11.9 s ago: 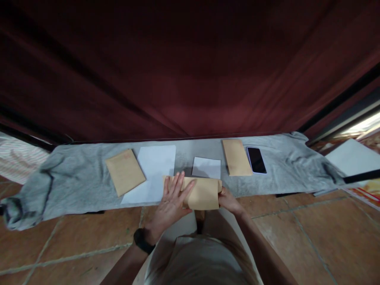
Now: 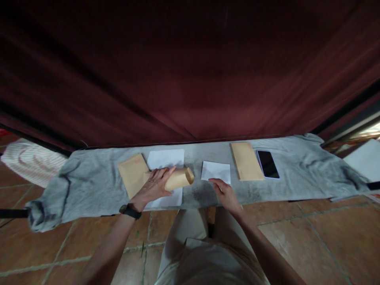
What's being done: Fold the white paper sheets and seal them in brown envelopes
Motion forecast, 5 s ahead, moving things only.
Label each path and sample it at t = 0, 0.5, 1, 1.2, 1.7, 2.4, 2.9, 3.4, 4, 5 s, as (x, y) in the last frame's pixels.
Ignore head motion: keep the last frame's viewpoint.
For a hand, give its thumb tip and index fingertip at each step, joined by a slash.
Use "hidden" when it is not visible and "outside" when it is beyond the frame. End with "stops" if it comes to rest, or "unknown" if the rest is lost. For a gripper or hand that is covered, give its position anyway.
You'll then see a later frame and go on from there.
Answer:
folded white paper: (216, 173) (216, 173) (216, 173) (216, 172) (216, 171) (219, 177) (222, 181) stops
left hand: (171, 191)/(175, 167) (172, 195)/(177, 169) (173, 196)/(177, 170) (176, 195)/(178, 169) (215, 180)/(206, 167) (209, 179)/(202, 167) (212, 181)/(211, 178) (211, 182)/(211, 185) (199, 190)/(193, 168) (182, 194)/(183, 167)
right hand: (215, 185)/(208, 181) (220, 186)/(214, 179) (224, 178)/(229, 168) (222, 178)/(230, 167) (226, 178)/(231, 168) (229, 177)/(229, 178) (231, 186)/(228, 182) (230, 187)/(227, 185) (232, 184)/(230, 182) (231, 184)/(229, 182)

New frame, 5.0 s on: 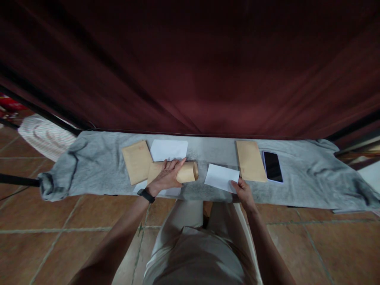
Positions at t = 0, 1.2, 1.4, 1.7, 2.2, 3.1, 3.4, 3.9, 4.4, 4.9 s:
brown paper envelope: (172, 173) (178, 173) (184, 173) (188, 175) (193, 177) (208, 167) (207, 165) (207, 162) stops
folded white paper: (222, 178) (214, 179) (216, 179) (218, 181) (219, 181) (229, 178) (227, 177) hidden hidden hidden
left hand: (181, 185)/(185, 159) (188, 185)/(195, 163) (193, 186)/(200, 163) (196, 189)/(203, 165) (202, 191)/(209, 167) (212, 185)/(212, 166) (209, 183)/(209, 183) (213, 179)/(210, 177) (205, 177)/(203, 172) (201, 181)/(199, 169)
right hand: (231, 182)/(230, 180) (224, 181)/(223, 185) (223, 181)/(221, 183) (227, 179)/(225, 188) (219, 180)/(216, 186) (227, 176)/(223, 184) (225, 175)/(219, 182) (218, 178)/(217, 182) (219, 185)/(216, 185) (216, 183)/(215, 174)

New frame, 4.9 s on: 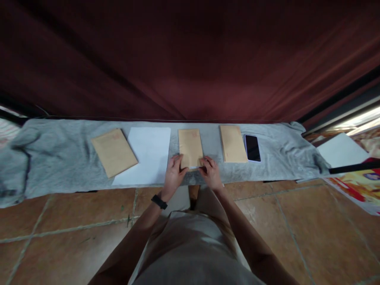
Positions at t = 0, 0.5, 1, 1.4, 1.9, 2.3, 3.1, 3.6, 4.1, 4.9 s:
left hand: (186, 168)/(183, 156) (187, 169)/(188, 161) (186, 169)/(189, 163) (184, 170)/(190, 164) (183, 171)/(191, 165) (184, 171)/(192, 165) (199, 160)/(199, 151) (194, 156)/(193, 145) (195, 171)/(199, 162) (196, 172)/(200, 164)
right hand: (201, 168)/(200, 160) (199, 168)/(196, 160) (199, 168)/(196, 162) (198, 168)/(195, 162) (198, 169)/(194, 163) (198, 169)/(193, 164) (197, 171)/(193, 167) (198, 171)/(192, 165) (203, 145)/(200, 144) unknown

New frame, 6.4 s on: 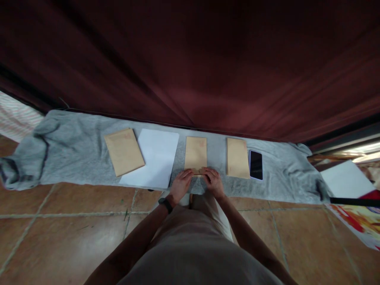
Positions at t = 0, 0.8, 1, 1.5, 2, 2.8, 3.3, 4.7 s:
left hand: (190, 178)/(195, 175) (197, 189)/(199, 177) (195, 189)/(197, 177) (195, 192)/(193, 177) (194, 190)/(198, 176) (191, 192)/(190, 175) (189, 192)/(190, 175) (201, 190)/(200, 177)
right hand: (204, 176)/(202, 175) (199, 182)/(194, 174) (194, 188)/(193, 176) (197, 188)/(197, 177) (199, 188)/(197, 177) (204, 186)/(203, 176) (194, 187)/(193, 176) (205, 187)/(203, 177)

